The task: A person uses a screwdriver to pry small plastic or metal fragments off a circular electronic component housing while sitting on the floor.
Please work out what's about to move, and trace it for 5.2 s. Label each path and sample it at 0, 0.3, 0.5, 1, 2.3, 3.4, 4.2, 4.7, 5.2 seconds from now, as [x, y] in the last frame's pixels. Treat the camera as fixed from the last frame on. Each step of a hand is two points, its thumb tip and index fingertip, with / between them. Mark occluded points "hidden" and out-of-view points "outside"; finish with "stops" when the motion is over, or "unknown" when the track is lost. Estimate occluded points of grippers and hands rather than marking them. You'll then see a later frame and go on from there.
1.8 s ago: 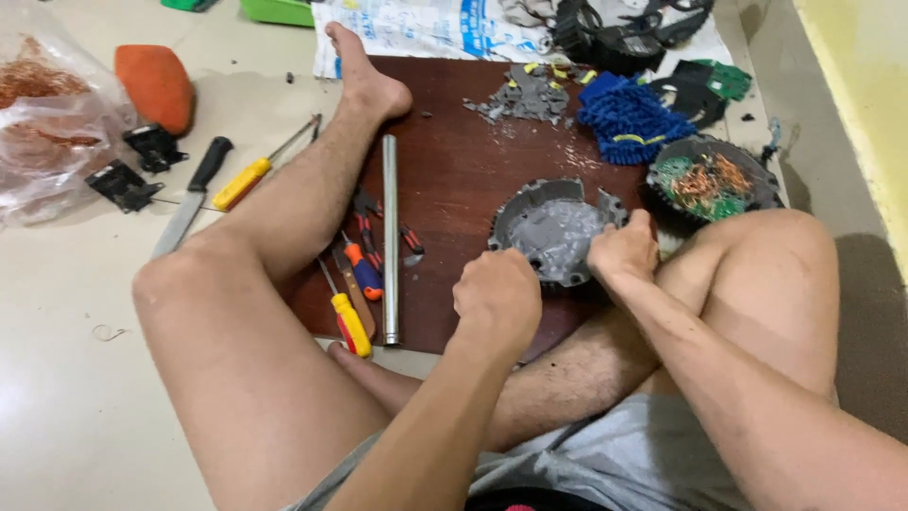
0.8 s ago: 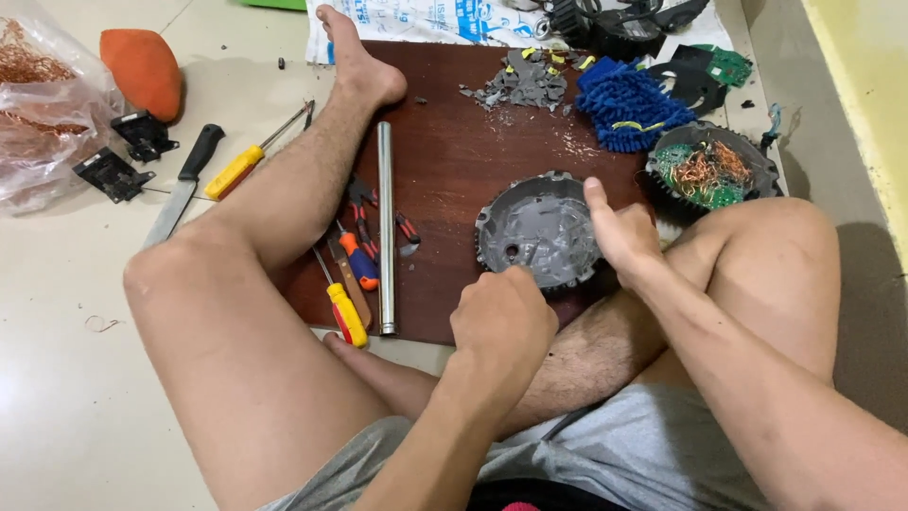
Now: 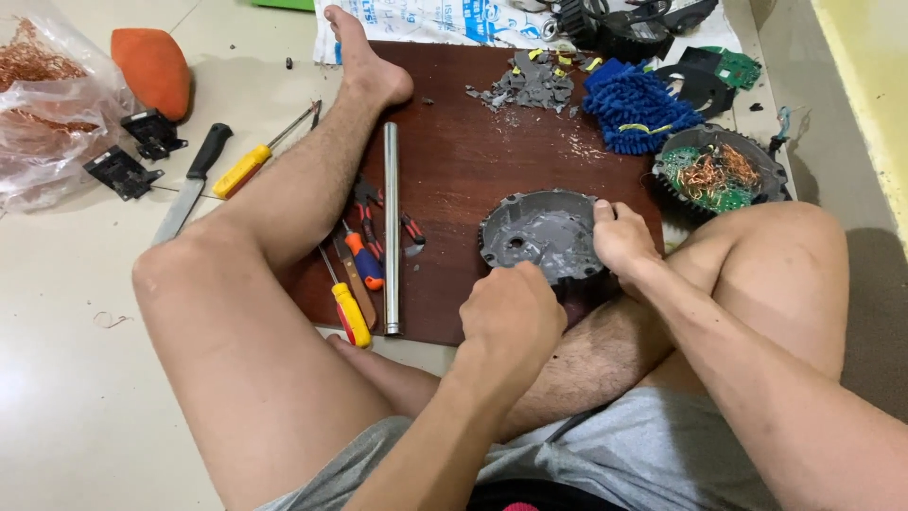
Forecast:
left hand: [546, 302]/[529, 299] [552, 289]/[544, 289] [539, 283]/[532, 284] [524, 294]/[512, 288] [534, 265]/[527, 264] [542, 308]/[530, 304] [577, 326]/[575, 301] [564, 275]/[560, 263] [551, 302]/[548, 289]
right hand: [604, 199]/[607, 209] [605, 200]/[605, 209] [607, 200]/[615, 204] [597, 206]/[600, 214] [609, 195]/[615, 223] [599, 203]/[599, 222] [595, 204]/[593, 224] [597, 206]/[597, 227] [589, 203]/[595, 217]

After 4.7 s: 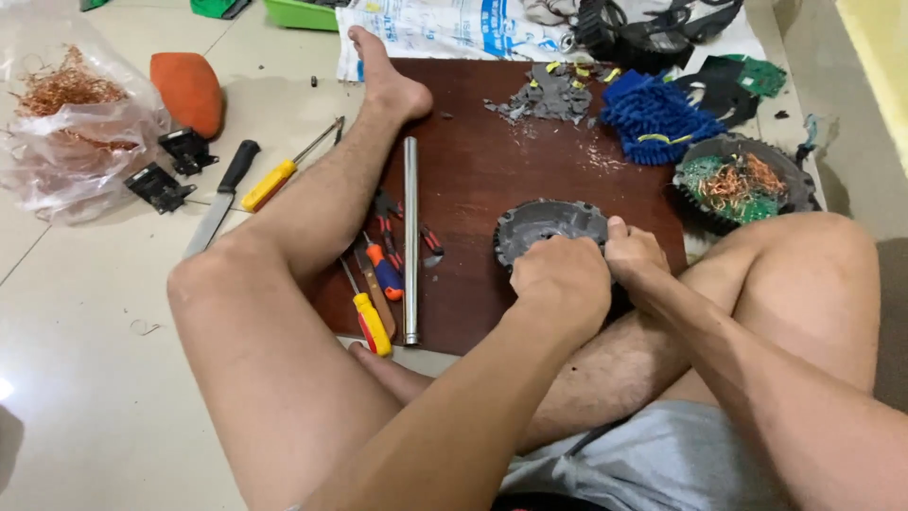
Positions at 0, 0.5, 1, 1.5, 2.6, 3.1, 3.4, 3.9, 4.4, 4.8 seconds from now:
left hand: [581, 284]/[577, 273] [568, 312]/[565, 298] [546, 289]/[541, 282] [541, 331]/[542, 323] [560, 288]/[558, 281] [544, 307]/[538, 300] [554, 323]/[555, 321] [532, 327]/[529, 289] [519, 313]/[521, 296] [534, 310]/[530, 301]
right hand: [614, 213]/[615, 235] [607, 211]/[613, 224] [610, 215]/[613, 232] [607, 217]/[610, 235] [602, 219]/[605, 233] [604, 218]/[607, 236] [604, 217]/[609, 230] [604, 216]/[609, 232] [602, 216]/[613, 228] [570, 264]/[581, 239]

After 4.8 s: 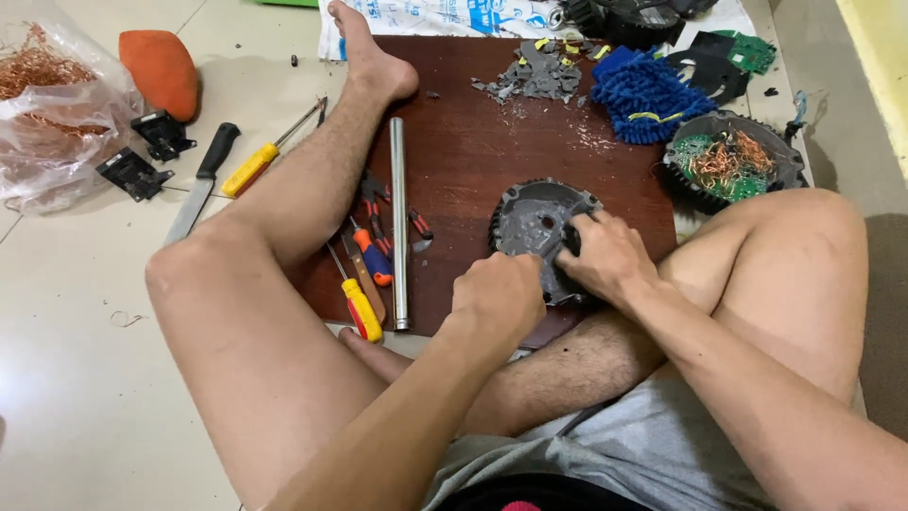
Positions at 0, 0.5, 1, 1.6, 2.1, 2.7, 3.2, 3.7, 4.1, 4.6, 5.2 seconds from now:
round gray finned housing with gray potting compound: [550, 238] [553, 240] [551, 241] [543, 239] [543, 234] [541, 237] [537, 240] [546, 247] [546, 240] [541, 245] [539, 254]
small gray potting fragment: hidden [569, 232] [575, 179] [582, 111] stops
left hand: [526, 295]/[521, 286] [521, 304]/[517, 301] [523, 302]/[516, 303] [531, 290]/[531, 290] [534, 295]/[531, 297] [552, 298]/[544, 290] [544, 289]/[535, 286] [558, 315]/[542, 314] [568, 318]/[557, 319] [570, 358]/[561, 309] [563, 308]/[550, 296]
right hand: [561, 249]/[572, 224] [568, 247]/[577, 231] [607, 123]/[630, 117] [585, 221]/[599, 198] [585, 224]/[597, 206] [582, 224]/[596, 208] [591, 208]/[595, 238] [588, 204]/[570, 237] [589, 201]/[585, 221] [587, 212]/[588, 225] [582, 213]/[580, 227]

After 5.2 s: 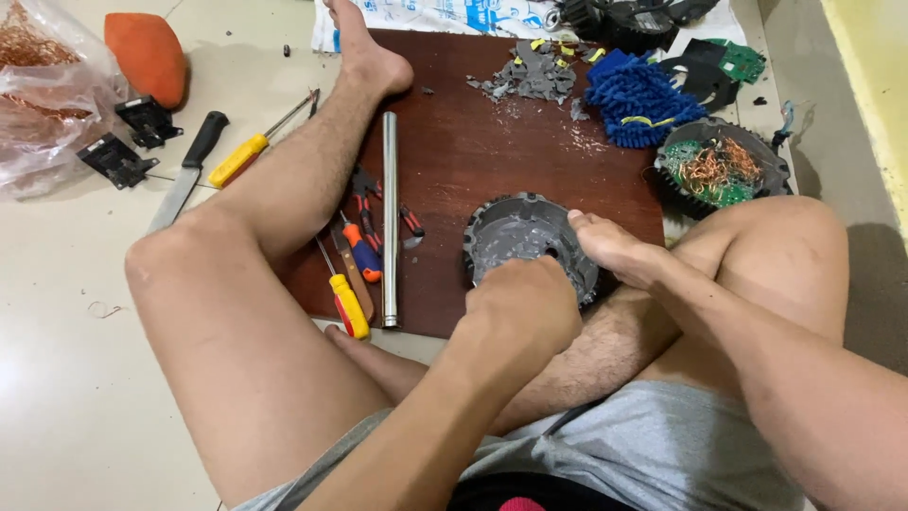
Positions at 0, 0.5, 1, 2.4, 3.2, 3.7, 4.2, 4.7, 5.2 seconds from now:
round gray finned housing with gray potting compound: [531, 250] [529, 249] [534, 249] [542, 246] [545, 247] [547, 247] [549, 245] [549, 242] [549, 236]
thin metal prying screwdriver: hidden hidden hidden hidden hidden [573, 294] [578, 283] [575, 274] [578, 267]
left hand: [554, 304]/[541, 292] [544, 316]/[538, 320] [552, 314]/[540, 314] [526, 324]/[516, 318] [556, 339]/[558, 328] [576, 336]/[571, 330] [585, 332]/[577, 318] [582, 337]/[572, 310] [584, 309]/[578, 304]
right hand: [575, 211]/[572, 225] [575, 213]/[577, 225] [578, 214]/[577, 224] [575, 194]/[580, 207] [575, 190]/[584, 200] [578, 190]/[584, 202] [582, 188]/[585, 202] [585, 188]/[588, 200] [590, 185]/[597, 197]

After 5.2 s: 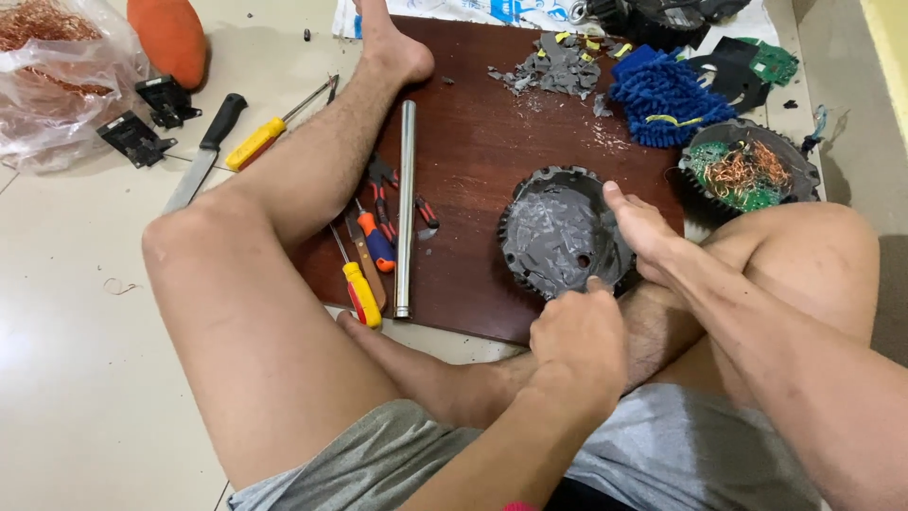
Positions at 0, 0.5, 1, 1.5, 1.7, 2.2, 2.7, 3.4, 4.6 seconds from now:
round gray finned housing with gray potting compound: [565, 234] [566, 224] [586, 218] [601, 223] [606, 220] [607, 218] [594, 212] [588, 223] [598, 214]
left hand: [600, 310]/[593, 304] [610, 299]/[604, 291] [599, 306]/[598, 292] [614, 307]/[618, 302] [631, 310]/[630, 307] [632, 297]/[629, 286] [604, 288]/[599, 281] [628, 288]/[620, 286] [627, 276]/[615, 271]
right hand: [609, 184]/[615, 196] [619, 184]/[616, 198] [652, 174]/[636, 186] [642, 167]/[636, 179] [647, 164]/[653, 173] [654, 165]/[655, 176] [652, 169]/[646, 178] [631, 179]/[611, 191] [648, 185]/[623, 201]

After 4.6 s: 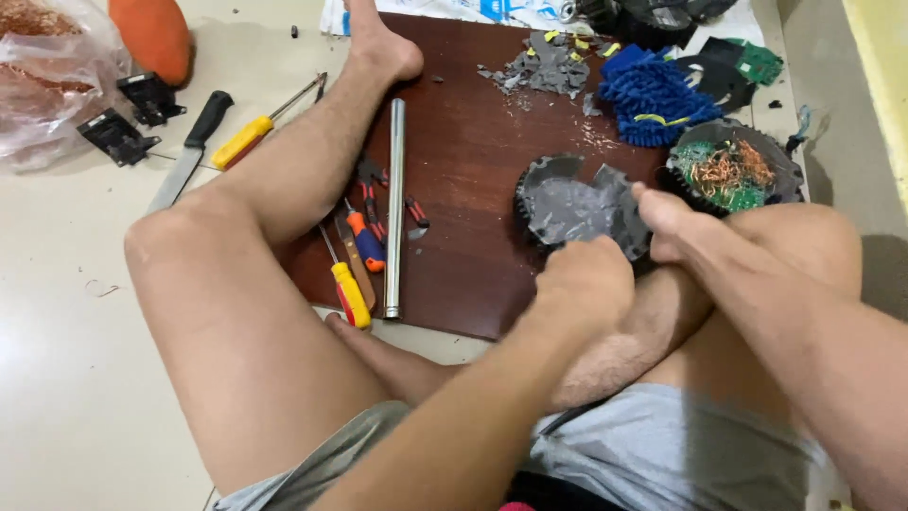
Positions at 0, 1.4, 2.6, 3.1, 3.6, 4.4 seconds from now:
round gray finned housing with gray potting compound: [583, 213] [580, 223] [583, 209] [579, 203] [569, 236] [568, 232]
left hand: [610, 275]/[599, 270] [593, 325]/[593, 322] [624, 276]/[637, 283] [592, 270]/[585, 267] [566, 286]/[567, 272] [582, 290]/[577, 282]
right hand: [631, 184]/[607, 200] [613, 167]/[607, 195] [633, 161]/[610, 197] [640, 164]/[619, 195] [621, 168]/[604, 210] [621, 174]/[618, 202]

